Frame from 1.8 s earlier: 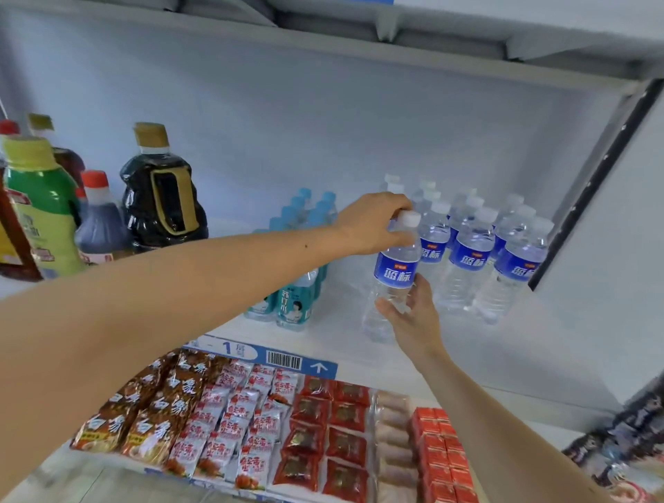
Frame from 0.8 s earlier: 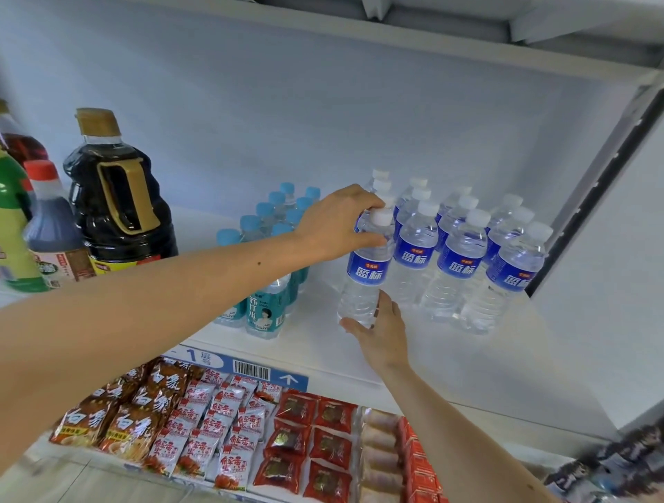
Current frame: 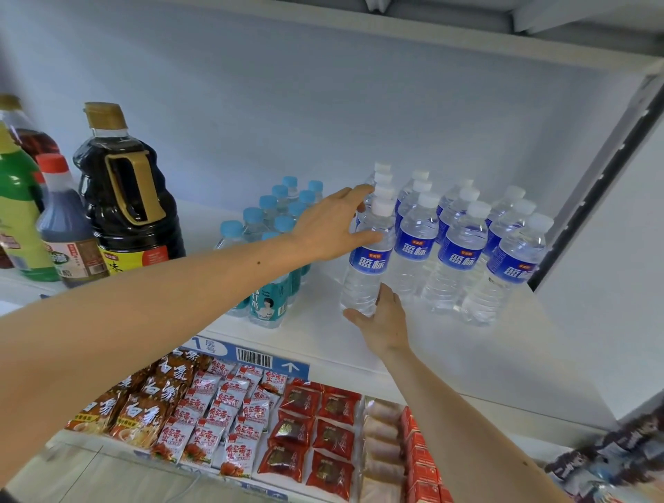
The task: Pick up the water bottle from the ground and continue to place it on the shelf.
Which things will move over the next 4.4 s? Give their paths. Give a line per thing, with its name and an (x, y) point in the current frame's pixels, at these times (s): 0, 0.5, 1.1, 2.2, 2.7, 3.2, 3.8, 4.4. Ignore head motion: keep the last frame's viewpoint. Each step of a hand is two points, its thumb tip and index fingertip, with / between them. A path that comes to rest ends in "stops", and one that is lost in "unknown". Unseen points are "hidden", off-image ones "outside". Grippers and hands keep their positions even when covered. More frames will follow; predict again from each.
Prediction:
left hand: (382, 232)/(372, 185) (357, 275)/(342, 240) (225, 385)/(224, 365) outside outside outside (177, 484)/(176, 474) (298, 414)/(301, 388)
right hand: (342, 309)/(371, 283) (364, 328)/(387, 304) (273, 419)/(277, 402) outside outside outside outside outside

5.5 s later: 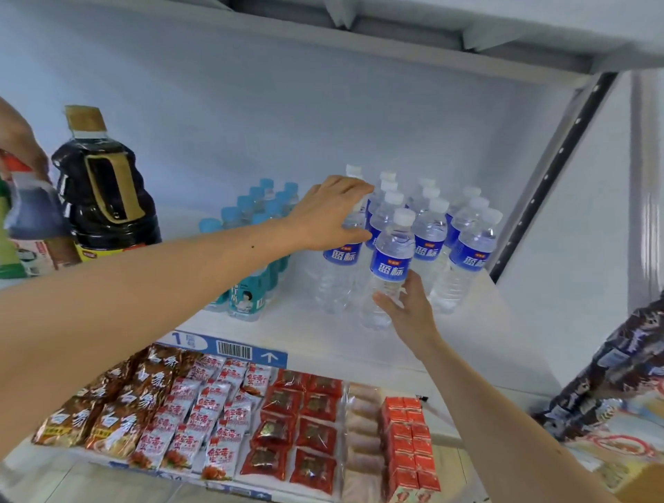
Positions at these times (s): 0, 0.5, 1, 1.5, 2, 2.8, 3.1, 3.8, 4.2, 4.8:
left hand: (368, 230)/(370, 185) (364, 235)/(368, 195) (364, 238)/(368, 193) (338, 271)/(325, 229) (211, 377)/(204, 354) outside outside outside outside (190, 434)/(192, 417)
right hand: (374, 293)/(394, 268) (364, 303)/(388, 282) (361, 302)/(389, 280) (356, 327)/(375, 307) (254, 436)/(258, 420) outside outside outside outside outside

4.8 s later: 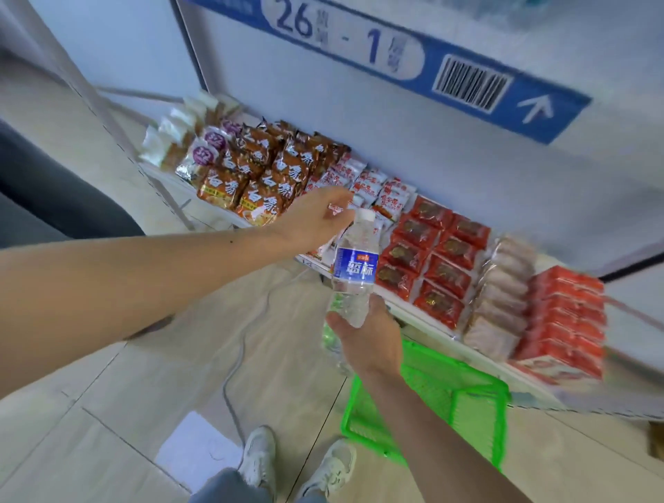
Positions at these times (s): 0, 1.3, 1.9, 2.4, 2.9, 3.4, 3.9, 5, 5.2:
clear water bottle with blue label: (351, 286) outside outside outside outside stops
clear water bottle with blue label: (356, 344) (356, 344) (356, 344) (356, 344) (356, 344) (356, 344) (356, 344) (354, 346) (337, 342)
right hand: (330, 310)/(359, 298) outside outside outside outside (474, 199)/(496, 183) (343, 320)/(348, 313) (342, 347)/(351, 356) (331, 349)/(346, 344)

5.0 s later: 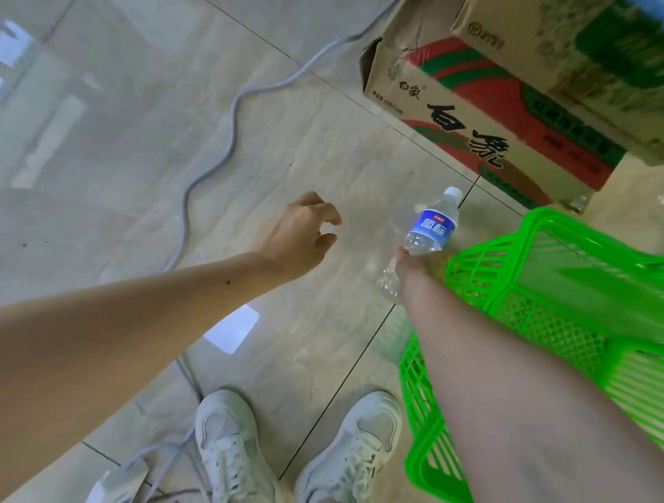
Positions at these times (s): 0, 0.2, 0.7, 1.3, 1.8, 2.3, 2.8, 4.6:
clear water bottle with blue label: (422, 241) (399, 234) hidden hidden hidden hidden hidden hidden
left hand: (332, 232)/(339, 222) (331, 206)/(339, 193) unknown
right hand: (396, 241)/(410, 258) (381, 250)/(417, 240) unknown

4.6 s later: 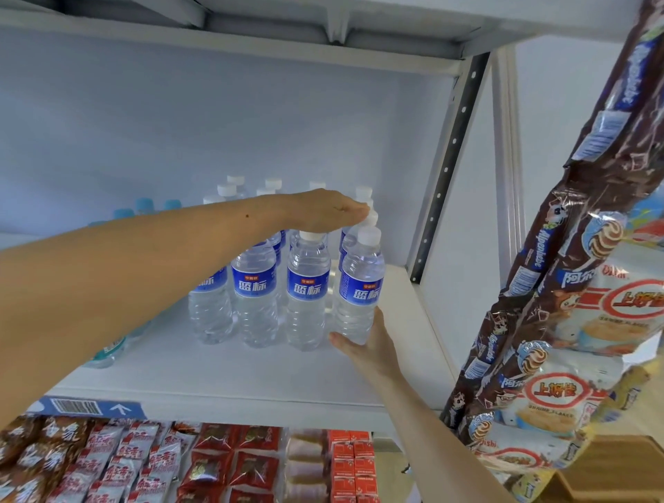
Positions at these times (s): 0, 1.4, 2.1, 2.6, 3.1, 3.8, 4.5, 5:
clear water bottle with blue label: (307, 291) (307, 291) (307, 291) (307, 291) (307, 291) (296, 287) (291, 287) (267, 298)
left hand: (363, 208)/(355, 213) (364, 217)/(356, 211) (348, 219)/(346, 200) (270, 207)/(275, 177) (212, 234)/(204, 179) (220, 245)/(215, 187) (222, 249)/(208, 183) (216, 273)/(181, 207)
right hand: (329, 333)/(356, 302) (332, 333)/(357, 312) (325, 328)/(369, 296) (319, 300)/(384, 258) (286, 246)/(318, 218) (291, 234)/(309, 228) (286, 236)/(311, 226) (232, 228)/(247, 200)

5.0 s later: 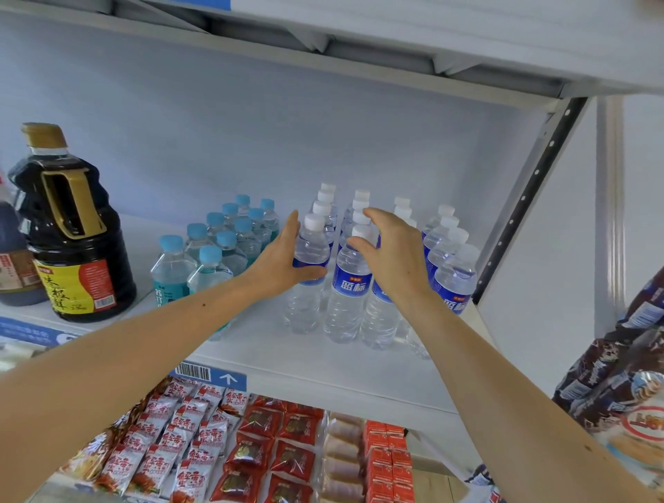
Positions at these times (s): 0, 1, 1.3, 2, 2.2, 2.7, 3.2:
left hand: (326, 271)/(300, 209) (319, 271)/(296, 222) (316, 280)/(297, 235) (315, 283)/(308, 250) (316, 283)/(308, 248) (316, 285)/(307, 247) (312, 286)/(301, 248)
right hand: (353, 234)/(366, 211) (342, 233)/(353, 226) (333, 228)/(351, 217) (312, 220)/(323, 217) (310, 221)/(324, 215) stops

